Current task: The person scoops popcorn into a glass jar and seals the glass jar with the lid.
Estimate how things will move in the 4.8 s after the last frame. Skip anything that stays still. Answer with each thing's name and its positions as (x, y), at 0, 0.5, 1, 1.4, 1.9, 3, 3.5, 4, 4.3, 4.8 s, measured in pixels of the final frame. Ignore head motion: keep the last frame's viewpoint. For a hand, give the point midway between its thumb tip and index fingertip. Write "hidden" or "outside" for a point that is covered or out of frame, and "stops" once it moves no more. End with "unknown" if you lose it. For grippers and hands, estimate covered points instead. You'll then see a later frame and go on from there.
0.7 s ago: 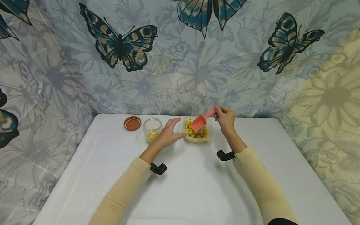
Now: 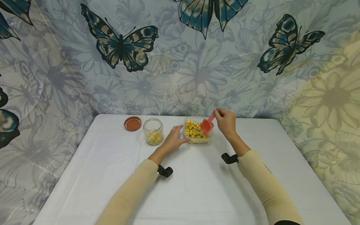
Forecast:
pink plastic scoop: (208, 124) (206, 123) (204, 123) (206, 128) (203, 131) (205, 129) (207, 128) stops
right hand: (219, 110) (211, 112) (207, 113) (215, 114) (221, 124) (225, 125) (228, 124) (229, 123) (228, 122) (228, 120)

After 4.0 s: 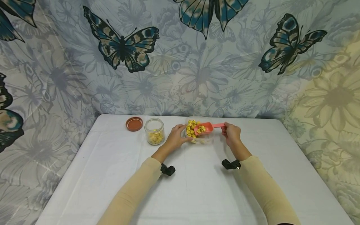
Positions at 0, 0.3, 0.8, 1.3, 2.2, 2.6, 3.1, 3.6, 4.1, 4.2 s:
pink plastic scoop: (209, 128) (209, 127) (208, 125) (208, 122) (205, 116) (200, 115) (194, 112) (182, 111) (175, 113) (174, 114)
left hand: (195, 131) (195, 131) (194, 132) (194, 131) (191, 122) (186, 120) (176, 118) (163, 120) (158, 126) (158, 126)
right hand: (230, 123) (230, 122) (229, 120) (229, 117) (226, 111) (222, 108) (215, 105) (204, 103) (195, 104) (195, 104)

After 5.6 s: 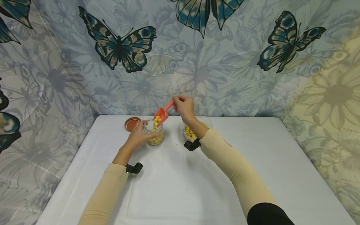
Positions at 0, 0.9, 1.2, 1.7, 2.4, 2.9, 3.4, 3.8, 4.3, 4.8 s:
pink plastic scoop: (163, 114) (165, 114) (165, 114) (166, 113) (171, 111) (179, 109) (187, 109) (195, 108) (200, 110) (203, 112)
left hand: (157, 127) (157, 127) (157, 127) (156, 127) (157, 127) (158, 124) (161, 120) (170, 118) (182, 120) (190, 127)
right hand: (177, 97) (181, 98) (183, 99) (184, 99) (192, 99) (200, 96) (208, 95) (215, 94) (218, 95) (219, 98)

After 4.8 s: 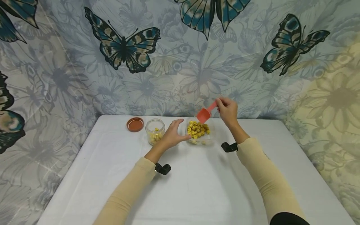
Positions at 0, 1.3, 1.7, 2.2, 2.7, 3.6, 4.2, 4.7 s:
pink plastic scoop: (206, 113) (203, 123) (204, 128) stops
right hand: (221, 100) (217, 109) (218, 118) (219, 120) stops

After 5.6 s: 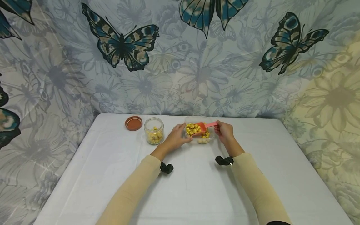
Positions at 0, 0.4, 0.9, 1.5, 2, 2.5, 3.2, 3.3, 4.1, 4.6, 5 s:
pink plastic scoop: (202, 128) (203, 125) (204, 126) (204, 126) (204, 126) (204, 126) (202, 121) (202, 121) (194, 116) (186, 115) (180, 115)
left hand: (194, 131) (194, 130) (194, 131) (194, 131) (194, 131) (194, 131) (193, 127) (192, 126) (182, 120) (170, 119) (162, 121)
right hand: (222, 122) (224, 121) (225, 122) (225, 122) (225, 121) (225, 120) (223, 115) (223, 115) (215, 109) (208, 108) (201, 108)

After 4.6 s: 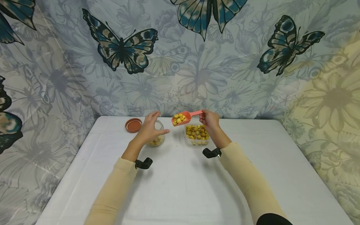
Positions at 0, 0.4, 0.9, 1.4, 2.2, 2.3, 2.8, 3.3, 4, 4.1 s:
pink plastic scoop: (186, 117) (179, 117) (173, 117) (171, 118) (167, 115) (167, 115) (164, 115) (163, 116) stops
left hand: (169, 121) (162, 123) (157, 128) stops
right hand: (207, 110) (200, 110) (194, 110) (192, 109) (184, 101) (185, 101) (179, 99) (174, 101) stops

